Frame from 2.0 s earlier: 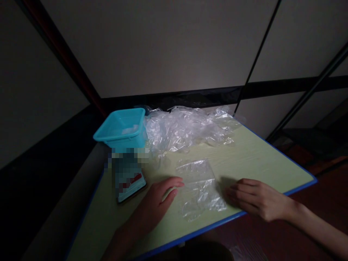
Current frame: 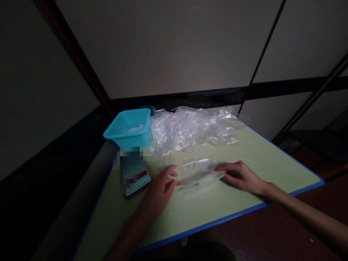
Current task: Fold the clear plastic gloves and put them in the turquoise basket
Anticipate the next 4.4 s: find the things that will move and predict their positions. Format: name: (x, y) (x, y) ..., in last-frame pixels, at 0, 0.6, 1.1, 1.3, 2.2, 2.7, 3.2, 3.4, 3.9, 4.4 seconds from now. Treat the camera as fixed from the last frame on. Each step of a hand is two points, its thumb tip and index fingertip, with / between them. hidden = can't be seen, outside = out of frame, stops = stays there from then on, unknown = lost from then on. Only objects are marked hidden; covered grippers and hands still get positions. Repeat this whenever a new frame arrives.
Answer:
clear plastic glove: (199, 176) (198, 170) (199, 166) (198, 166) (195, 170) (195, 168) (196, 167) (195, 167) (197, 172) (198, 173)
left hand: (174, 181)/(177, 168) (178, 174)/(175, 157) (211, 195)/(211, 176) (219, 197)/(213, 175) (216, 209)/(213, 177) unknown
right hand: (221, 175)/(215, 174) (218, 167)/(214, 159) (218, 167)/(215, 161) (219, 162)/(215, 157) (224, 182)/(216, 177) (221, 184)/(216, 182) (223, 183)/(214, 176) (221, 185)/(214, 177) (220, 183)/(214, 178) (222, 182)/(214, 177)

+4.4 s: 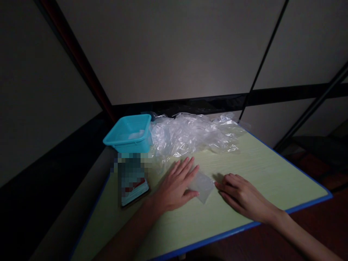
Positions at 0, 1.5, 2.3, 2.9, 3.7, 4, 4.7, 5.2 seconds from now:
left hand: (199, 196)/(201, 171) (197, 237)/(199, 199) (190, 182)/(190, 193) (191, 178)/(187, 179) (182, 177)/(182, 166) (207, 199)/(201, 172) (208, 206)/(195, 175) (202, 204)/(192, 173)
right hand: (222, 193)/(214, 187) (214, 212)/(211, 209) (204, 184)/(206, 179) (206, 168)/(205, 163) (193, 199)/(189, 172) (194, 198)/(191, 170) (193, 200)/(190, 172) (204, 188)/(198, 178)

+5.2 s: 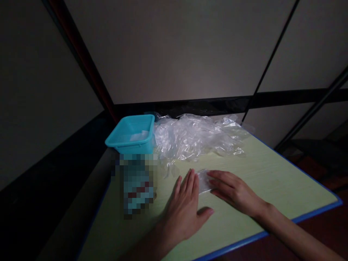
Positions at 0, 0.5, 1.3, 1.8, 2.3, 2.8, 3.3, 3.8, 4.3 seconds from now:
clear plastic glove: (203, 182) (198, 177) (200, 182) (190, 173) (194, 175) (196, 174) stops
left hand: (211, 210)/(198, 177) (199, 194)/(194, 172) (194, 180)/(191, 184) (183, 172)/(181, 178) (187, 173)/(185, 180) (194, 179)/(194, 176) (193, 182)/(192, 169) (191, 181)/(189, 165) (188, 180)/(190, 164)
right hand: (213, 193)/(206, 182) (206, 177)/(203, 179) (201, 180)/(195, 164) (198, 177)/(197, 166) (195, 178)/(191, 173) (197, 175)/(193, 171) (197, 180)/(192, 167) (197, 179)/(193, 167) (198, 176)/(195, 168)

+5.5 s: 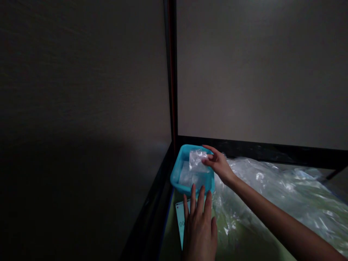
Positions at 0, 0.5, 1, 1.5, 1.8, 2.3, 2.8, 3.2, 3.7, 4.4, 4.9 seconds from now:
clear plastic glove: (199, 161) (196, 162) (191, 168) (189, 172) (189, 173) (188, 173) (188, 172) (188, 173) (188, 174) (188, 173) (192, 169)
left hand: (206, 220)/(212, 193) (205, 226)/(212, 196) (206, 227)/(213, 196) (208, 229)/(215, 196) (207, 228)/(215, 196) (207, 229)/(213, 196) (206, 230)/(213, 196) (208, 229)/(213, 196) (207, 231)/(213, 196) (206, 228)/(214, 195) (209, 211)/(212, 189)
right hand: (201, 160)/(200, 148) (201, 161)/(198, 154) (199, 165)/(192, 164) (193, 179)/(191, 173) (194, 182)/(192, 176) (192, 183)/(190, 177) (192, 180)/(191, 174) (189, 177)/(188, 170) (187, 178)/(186, 171) (190, 182)/(189, 175) (253, 197)/(244, 192)

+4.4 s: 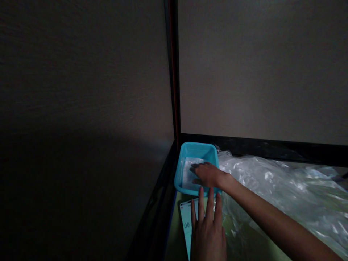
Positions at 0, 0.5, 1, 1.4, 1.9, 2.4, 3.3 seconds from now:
pile of clear plastic gloves: (275, 196) (275, 196) (275, 196) (275, 196) (275, 196) (280, 196) (263, 189)
left hand: (213, 230)/(220, 195) (215, 212)/(218, 189) (225, 212)/(228, 190) outside outside outside outside
right hand: (194, 182)/(193, 174) (263, 198)/(253, 193) (309, 245)/(292, 242) (304, 236)/(290, 226) (310, 231)/(293, 208) (327, 225)/(340, 196) (344, 219)/(338, 217)

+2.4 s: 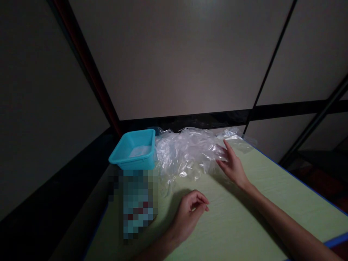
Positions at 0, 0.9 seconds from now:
right hand: (217, 159)/(222, 140) (234, 155)/(234, 156)

